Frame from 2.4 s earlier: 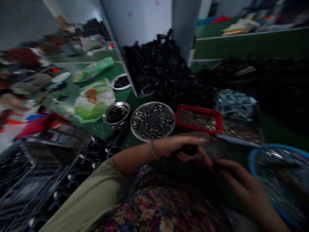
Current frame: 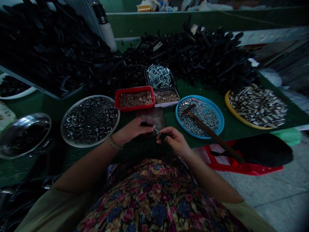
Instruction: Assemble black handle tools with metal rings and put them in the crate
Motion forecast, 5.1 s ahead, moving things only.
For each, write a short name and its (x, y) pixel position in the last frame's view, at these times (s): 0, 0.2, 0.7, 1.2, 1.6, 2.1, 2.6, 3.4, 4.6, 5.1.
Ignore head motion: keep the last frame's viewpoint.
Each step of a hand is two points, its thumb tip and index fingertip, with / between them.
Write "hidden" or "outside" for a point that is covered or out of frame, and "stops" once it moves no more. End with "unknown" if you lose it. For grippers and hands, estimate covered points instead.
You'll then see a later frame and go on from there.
wooden-handled hammer: (208, 130) (208, 130) (208, 130) (208, 130) (208, 130) (208, 130) (208, 130) (208, 130) (169, 121) (201, 125)
black plastic handle with slot: (146, 125) (149, 128) (143, 124) (143, 124) (149, 129) (150, 130) (149, 126) (149, 124) (150, 124) (150, 115)
left hand: (155, 131)/(155, 128) (154, 130)/(157, 128) (151, 122)/(153, 117) (151, 125)/(147, 118) (157, 133)/(155, 123) (157, 134)/(153, 121) (149, 130)/(152, 116) (150, 130)/(147, 116) (150, 130)/(147, 115) (150, 118)/(153, 114)
right hand: (163, 138)/(161, 133) (168, 136)/(164, 129) (165, 138)/(162, 134) (164, 139)/(155, 134) (162, 141)/(156, 137) (158, 135)/(158, 129) (144, 99)/(144, 99) (154, 116)/(152, 116) (163, 120)/(159, 113) (191, 114)/(192, 109)

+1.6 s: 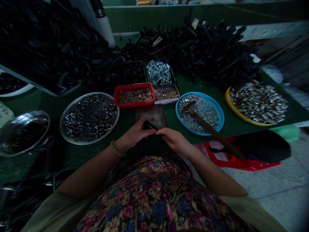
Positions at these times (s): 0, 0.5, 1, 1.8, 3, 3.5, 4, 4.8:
wooden-handled hammer: (208, 127) (208, 127) (208, 127) (208, 127) (169, 118) (201, 122) (207, 122) (207, 122)
black plastic handle with slot: (149, 126) (149, 127) (148, 123) (149, 121) (150, 121) (150, 112) (143, 105) (145, 118)
left hand: (156, 130)/(155, 120) (157, 131)/(153, 118) (148, 127)/(152, 113) (149, 127)/(147, 113) (150, 127)/(146, 112) (150, 115)/(153, 111) (153, 106)/(147, 97) (145, 106)/(143, 106)
right hand: (161, 138)/(156, 134) (158, 132)/(158, 126) (143, 96)/(143, 96) (154, 113)/(152, 113) (162, 117)/(158, 110) (191, 111)/(192, 106) (264, 103)/(261, 100) (172, 111)/(174, 107)

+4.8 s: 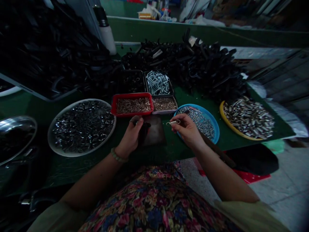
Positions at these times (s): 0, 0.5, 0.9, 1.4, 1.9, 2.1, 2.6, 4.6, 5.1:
black plastic handle with slot: (142, 130) (140, 128) (139, 127) (136, 118) (141, 122) (136, 125) (142, 130) hidden (138, 139)
small metal spring: (174, 122) (144, 126) (147, 125) (144, 117) (143, 114) (136, 118) (145, 126) hidden hidden
curved black plastic handle: hidden hidden hidden hidden hidden (195, 84) (156, 131) hidden (146, 130)
left hand: (144, 118)/(141, 117) (145, 130)/(137, 112) (145, 129)/(143, 116) (149, 121)/(146, 119) (144, 117)/(144, 118) (139, 121)/(141, 121) (147, 130)/(148, 128) unknown
right hand: (171, 125)/(173, 120) (145, 128)/(148, 124) (149, 129)/(149, 127) (175, 82)/(174, 83) (176, 91)/(177, 94) (182, 92)/(184, 88) (156, 122)/(157, 131) unknown

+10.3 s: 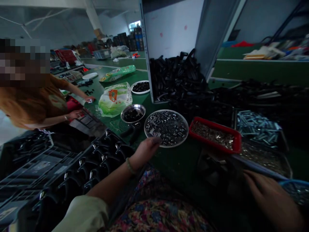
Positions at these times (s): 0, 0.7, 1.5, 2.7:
wooden-handled hammer: hidden (251, 189) hidden outside
small pale tag: (155, 134) (153, 123) (152, 107) (152, 107)
left hand: (160, 143)/(162, 139) (153, 121)/(151, 116) (262, 148)/(258, 149) (220, 157)/(218, 154)

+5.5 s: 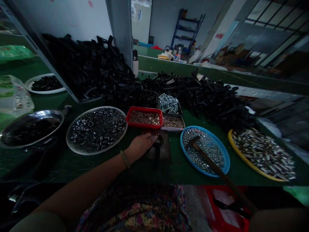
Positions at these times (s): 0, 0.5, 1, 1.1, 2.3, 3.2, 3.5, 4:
wooden-handled hammer: (215, 168) (215, 168) (215, 166) (215, 167) (179, 155) (194, 160) (191, 160) (190, 164)
left hand: (154, 143)/(155, 140) (152, 144)/(155, 141) (154, 143)/(155, 141) (154, 143)/(155, 141) (153, 150)/(156, 144) (170, 119)/(170, 122) (173, 118)/(173, 120) (162, 127)/(164, 126)

